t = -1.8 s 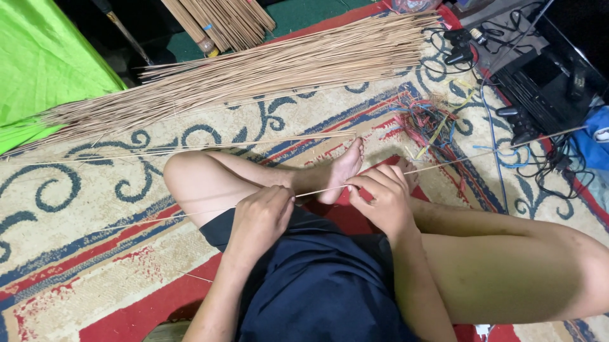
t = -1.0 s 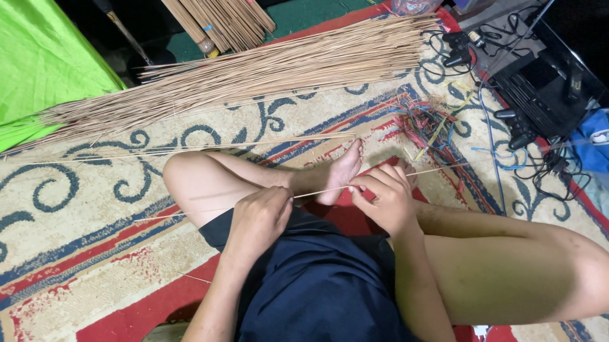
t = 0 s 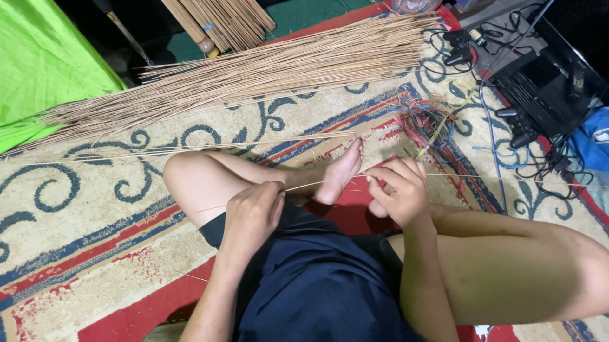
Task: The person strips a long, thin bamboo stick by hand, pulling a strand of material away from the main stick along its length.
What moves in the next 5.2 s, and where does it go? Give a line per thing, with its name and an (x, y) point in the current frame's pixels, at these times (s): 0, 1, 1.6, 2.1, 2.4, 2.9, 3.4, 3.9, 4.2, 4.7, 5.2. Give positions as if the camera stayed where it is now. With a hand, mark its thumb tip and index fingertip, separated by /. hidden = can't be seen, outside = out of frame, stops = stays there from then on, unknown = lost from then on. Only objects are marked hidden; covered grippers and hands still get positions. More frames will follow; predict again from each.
long thin bamboo stick: (357, 177) (366, 182) (351, 182) (347, 181) (346, 180) (340, 178) (339, 177) (320, 191) (310, 193) (310, 201) (305, 197)
left hand: (281, 195)/(282, 193) (277, 194)/(274, 197) (269, 191)/(264, 197) (268, 190)/(265, 193) (276, 192)/(270, 194) (268, 191)/(264, 192) (263, 191)/(258, 192) (281, 199)/(280, 198) (280, 201)/(279, 201) (297, 205)/(292, 211) (284, 199)/(280, 203)
right hand: (370, 176)/(366, 176) (357, 183)/(356, 182) (356, 182)/(354, 181) (356, 182)/(354, 180) (361, 178)/(360, 176) (359, 179)/(360, 177) (369, 177)/(368, 174) (357, 185)/(356, 184) (358, 185)/(357, 184) (337, 193)/(337, 196) (344, 192)/(338, 187)

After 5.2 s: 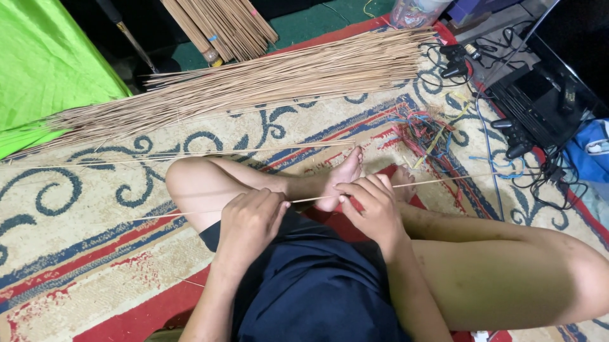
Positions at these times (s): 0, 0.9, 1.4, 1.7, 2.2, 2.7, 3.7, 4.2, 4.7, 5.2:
long thin bamboo stick: (304, 200) (297, 205) (288, 209) (282, 205) (280, 199) (278, 200) (273, 204) (272, 214) (260, 215) (237, 217)
left hand: (284, 202)/(280, 206) (294, 204)/(287, 211) (305, 207)/(293, 210) (289, 204)/(281, 206) (278, 202)/(275, 203) (285, 201)/(281, 204) (297, 201)/(291, 205) (306, 206)/(300, 214) (308, 208)/(300, 209) (296, 205)/(290, 213)
right hand: (343, 196)/(337, 191) (340, 197)/(341, 199) (323, 204)/(329, 206) (338, 196)/(339, 196) (341, 192)/(339, 190) (338, 193)/(336, 191) (346, 193)/(348, 192) (336, 200)/(348, 202) (334, 201)/(331, 200) (336, 200)/(331, 199)

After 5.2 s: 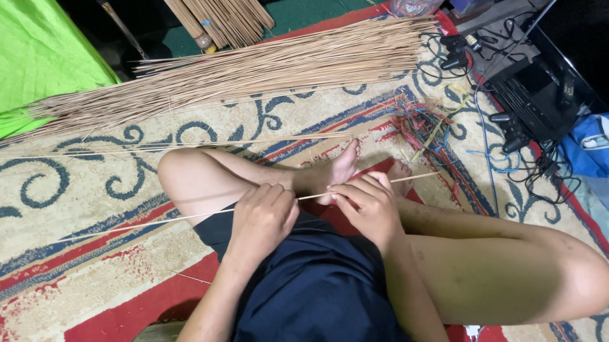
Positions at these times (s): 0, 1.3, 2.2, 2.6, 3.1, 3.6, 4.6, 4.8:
long thin bamboo stick: (233, 210) (194, 205) (198, 202) (198, 202) (198, 202) (191, 201) (204, 171) (195, 177)
left hand: (294, 198)/(288, 206) (284, 197)/(281, 198) (287, 193)/(280, 198) (287, 194)/(280, 197) (287, 194)/(280, 198) (276, 190)/(269, 192) (257, 170)/(253, 169) (271, 167)/(267, 167)
right hand: (334, 193)/(330, 192) (347, 189)/(345, 189) (348, 189)/(345, 189) (343, 190)/(343, 188) (345, 191)/(342, 190) (360, 181)/(354, 179) (373, 154)/(375, 152) (350, 153)/(349, 151)

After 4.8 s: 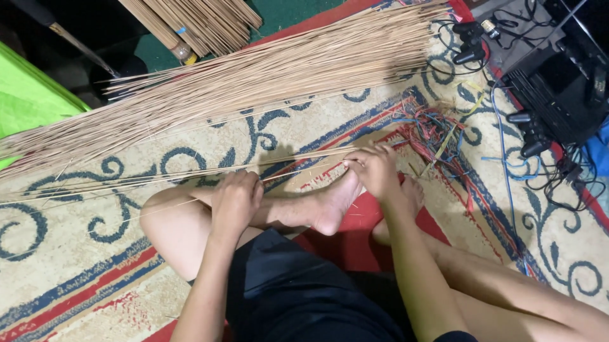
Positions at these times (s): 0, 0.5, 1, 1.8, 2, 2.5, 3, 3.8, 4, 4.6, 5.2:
long thin bamboo stick: (176, 203) (173, 188) hidden hidden hidden hidden hidden hidden hidden hidden hidden
small bunch of bamboo sticks: (177, 176) (177, 176) (172, 181) (171, 183) (171, 184) (170, 187) (173, 173) (175, 188) (174, 187) (168, 189) (156, 192)
left hand: (260, 185)/(256, 184) (251, 172)/(248, 172) (249, 177)/(245, 169) (252, 182)/(247, 168) (247, 177)/(245, 175) (251, 179)/(251, 172) (252, 173)/(247, 162) (264, 180)/(256, 181) (266, 182)/(258, 183) (259, 182)/(255, 177) (249, 156)/(236, 151)
right hand: (347, 163)/(345, 161) (343, 160)/(339, 158) (339, 163)/(336, 160) (335, 167)/(335, 162) (336, 165)/(337, 162) (337, 169)/(337, 165) (331, 163)/(335, 159) (376, 131)/(357, 133) (369, 132)/(346, 139) (337, 165)/(340, 161) (326, 162)/(325, 144)

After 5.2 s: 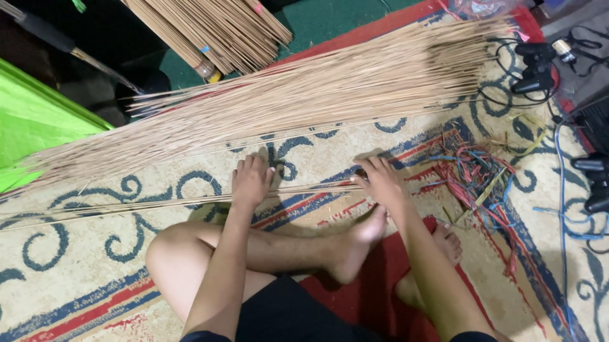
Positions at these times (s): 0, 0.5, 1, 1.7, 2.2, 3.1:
long thin bamboo stick: hidden (208, 157) (207, 168) (194, 248) (181, 272) (182, 270)
left hand: (274, 170)/(261, 163) (252, 168)/(250, 161) (259, 169)/(258, 168) (261, 236)/(253, 238) (275, 272)/(266, 274) (270, 266)/(264, 264)
right hand: (354, 183)/(355, 163) (344, 165)/(347, 144) (360, 155)/(363, 149) (368, 209)/(369, 209) (385, 273)/(379, 270) (394, 261)/(395, 258)

